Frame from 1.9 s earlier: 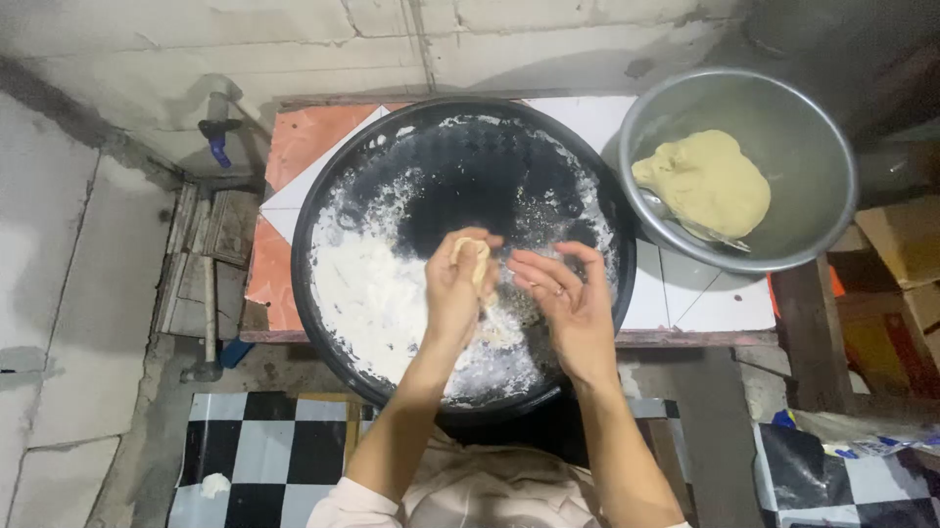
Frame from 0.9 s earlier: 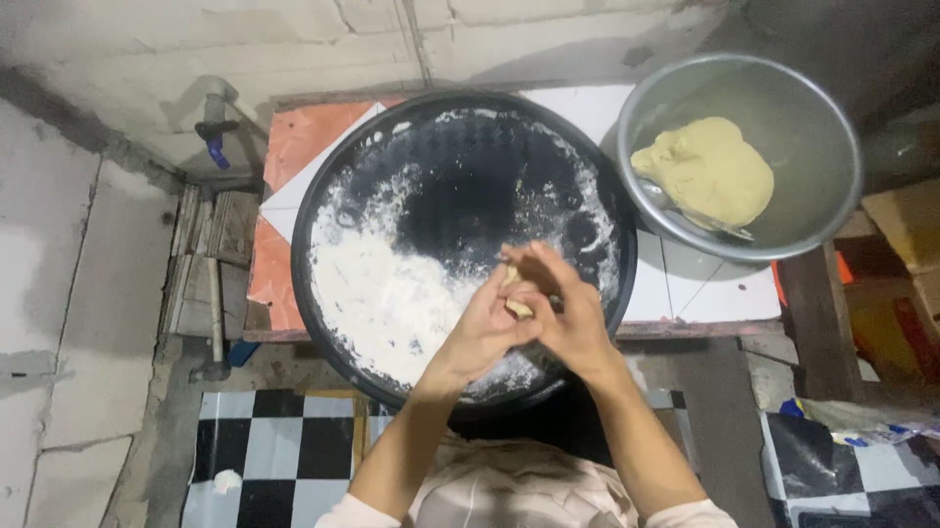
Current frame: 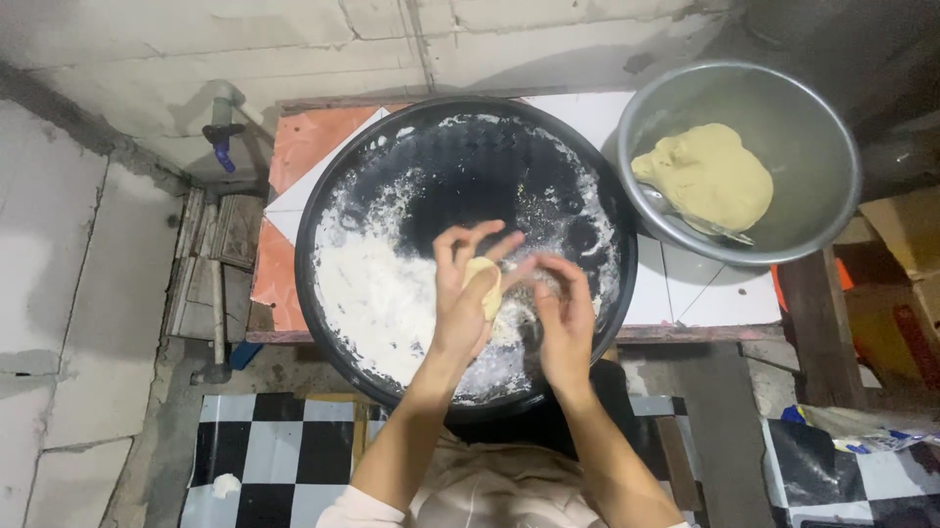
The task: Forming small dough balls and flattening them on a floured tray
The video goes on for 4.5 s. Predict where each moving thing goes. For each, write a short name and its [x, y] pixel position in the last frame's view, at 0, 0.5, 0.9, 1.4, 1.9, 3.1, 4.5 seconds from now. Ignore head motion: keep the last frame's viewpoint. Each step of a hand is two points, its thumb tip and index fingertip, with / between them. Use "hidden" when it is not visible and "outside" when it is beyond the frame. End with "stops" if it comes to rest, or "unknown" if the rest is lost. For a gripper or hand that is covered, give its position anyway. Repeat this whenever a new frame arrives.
small piece of yellow dough: [483, 285] [533, 284] [530, 292] [513, 315] hidden [515, 292] [494, 318]
left hand: [500, 271]/[474, 233] [444, 258]/[479, 227] [458, 258]/[495, 242] [495, 279]/[513, 229] [541, 270]/[536, 202] [521, 298]/[498, 226] [486, 225]/[483, 186]
right hand: [541, 282]/[543, 257] [522, 279]/[511, 280] [537, 251]/[518, 272] [537, 278]/[530, 210] [559, 309]/[549, 228] [549, 255]/[571, 171] [509, 320]/[527, 242]

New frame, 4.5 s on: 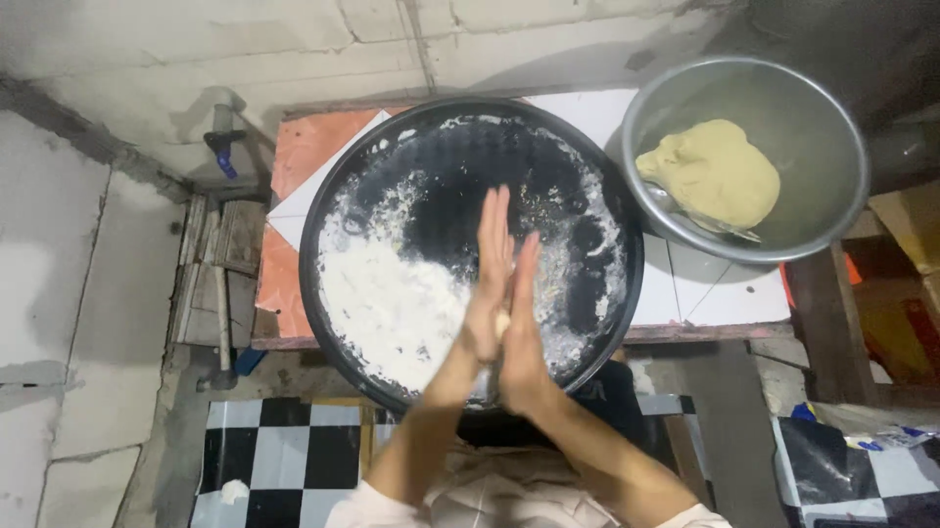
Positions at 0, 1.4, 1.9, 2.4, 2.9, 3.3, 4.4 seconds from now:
small piece of yellow dough: [502, 323] [506, 261] [530, 259] [515, 259] [514, 261] [496, 273] [473, 252]
left hand: [492, 229]/[488, 190] [482, 235]/[511, 226] [530, 261]/[558, 253] [532, 264]/[549, 250] [520, 262]/[543, 248] [490, 257]/[492, 207] [474, 243]/[477, 215]
right hand: [518, 325]/[534, 245] [517, 286]/[524, 245] [524, 270]/[514, 299] [512, 280]/[509, 306] [511, 289]/[505, 298] [507, 321]/[518, 257] [520, 300]/[508, 280]

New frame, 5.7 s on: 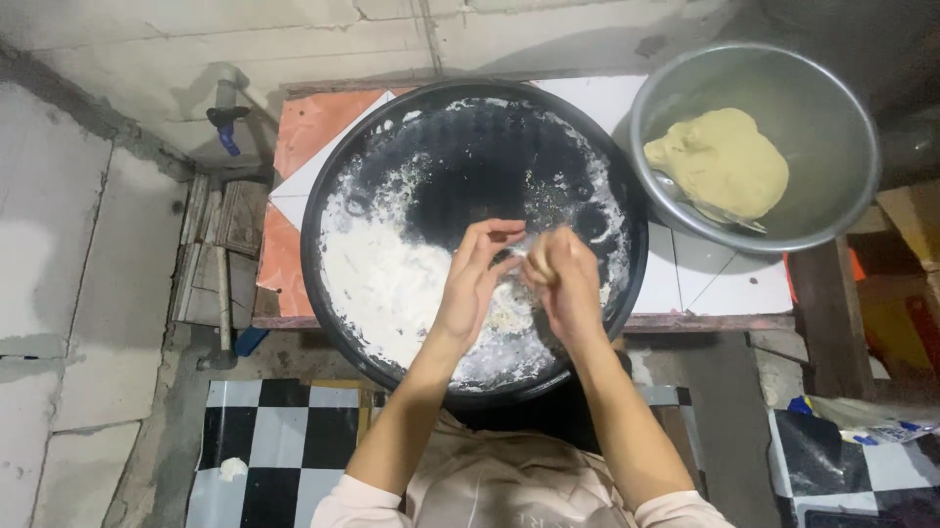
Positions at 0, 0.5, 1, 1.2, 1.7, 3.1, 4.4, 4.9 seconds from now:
small piece of yellow dough: [538, 261] [523, 288] [477, 249] [473, 252] [499, 248] [487, 200] hidden hidden
left hand: [483, 233]/[508, 224] [506, 233]/[524, 199] [430, 214]/[486, 255] [442, 200]/[466, 252] [467, 206]/[482, 193] [449, 166]/[453, 162] [455, 170]/[457, 164] [456, 170]/[459, 164]
right hand: [566, 231]/[546, 259] [562, 233]/[567, 189] [526, 244]/[529, 223] [522, 254]/[520, 238] [510, 255]/[491, 241] [500, 228]/[496, 222] [482, 188]/[483, 174] [499, 210]/[500, 209]

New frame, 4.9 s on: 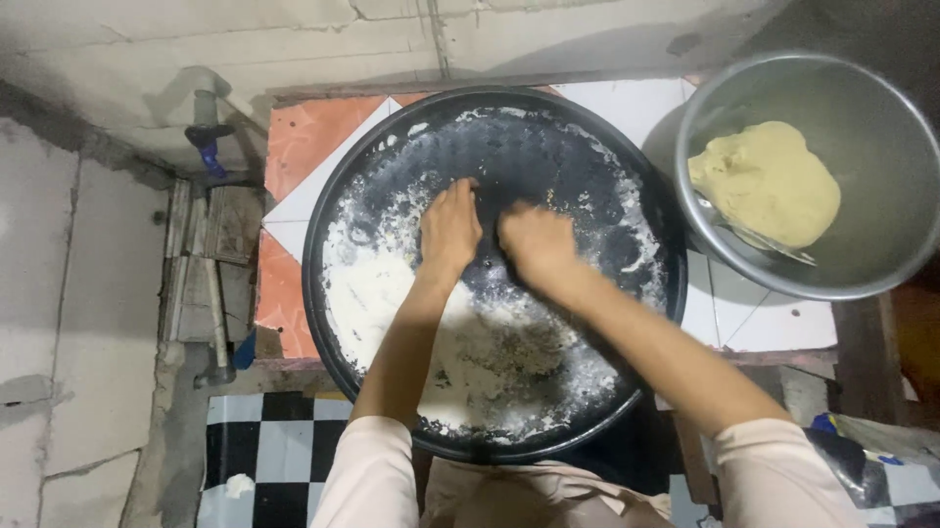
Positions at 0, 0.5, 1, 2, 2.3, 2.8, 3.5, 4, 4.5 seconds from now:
right hand: [517, 238]/[519, 236] [501, 238]/[503, 220] [506, 206]/[506, 183] [501, 201]/[501, 191] [523, 251]/[515, 236] [500, 211]/[503, 202] [497, 188]/[498, 181] [526, 238]/[525, 233] [495, 206]/[493, 191]

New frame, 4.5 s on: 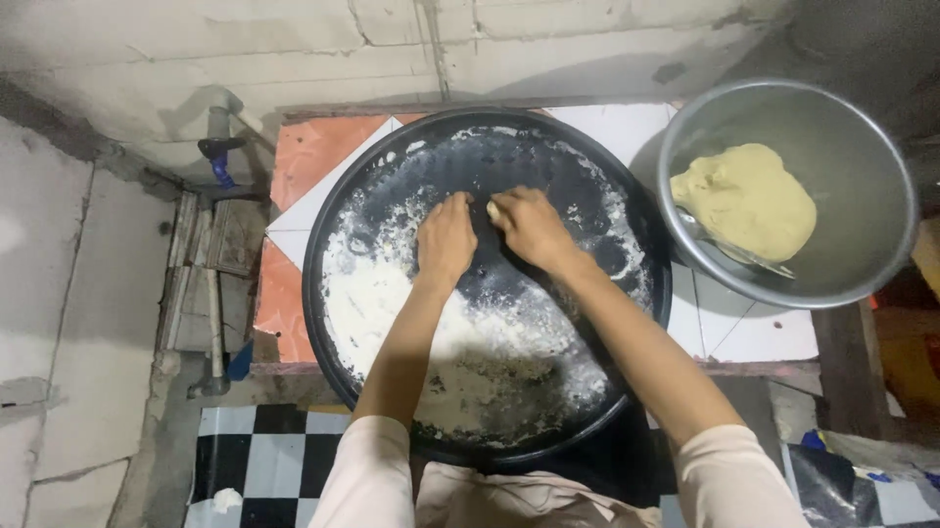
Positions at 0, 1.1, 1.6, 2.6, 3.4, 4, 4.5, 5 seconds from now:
small piece of yellow dough: [495, 213] [504, 234] [499, 228] [490, 216] [496, 211] [487, 220] [495, 238] [491, 215]
right hand: [487, 218]/[486, 203] [505, 253]/[505, 251] [493, 212]/[487, 207] [520, 258]/[497, 211] [492, 237]/[491, 220] [500, 213]/[497, 202] [508, 239]/[507, 205] [493, 237]/[494, 211]

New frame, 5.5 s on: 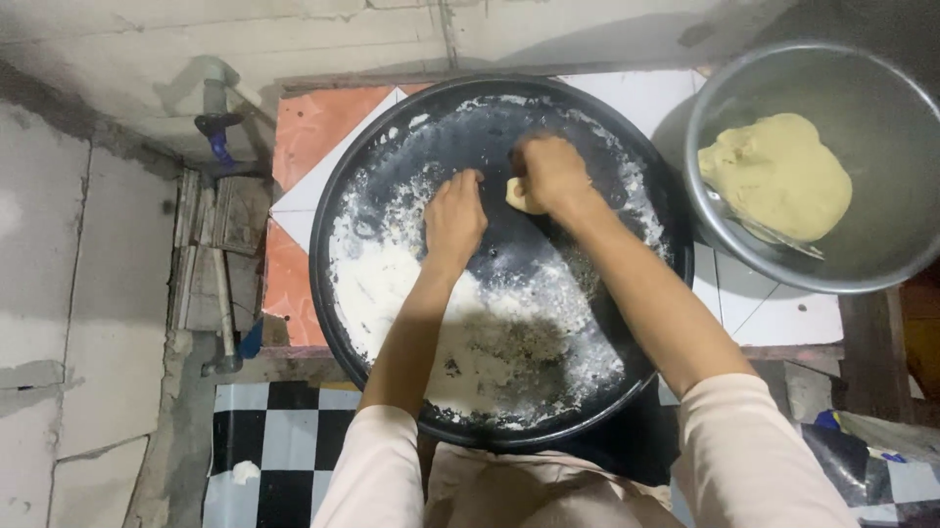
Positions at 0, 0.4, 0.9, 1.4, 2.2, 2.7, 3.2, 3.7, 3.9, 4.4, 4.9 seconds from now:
small piece of yellow dough: [520, 195] [522, 202] [516, 209] [510, 216] [504, 206] [500, 200] [502, 198] [515, 208] [503, 207] [501, 191] [502, 197]
right hand: [516, 192]/[522, 170] [531, 235]/[527, 221] [507, 182]/[507, 173] [523, 212]/[521, 180] [513, 225]/[510, 193] [501, 217]/[506, 197] [514, 201]/[512, 149] [513, 233]/[512, 221] [518, 209]/[516, 176] [523, 213]/[504, 195] [513, 195]/[514, 165]

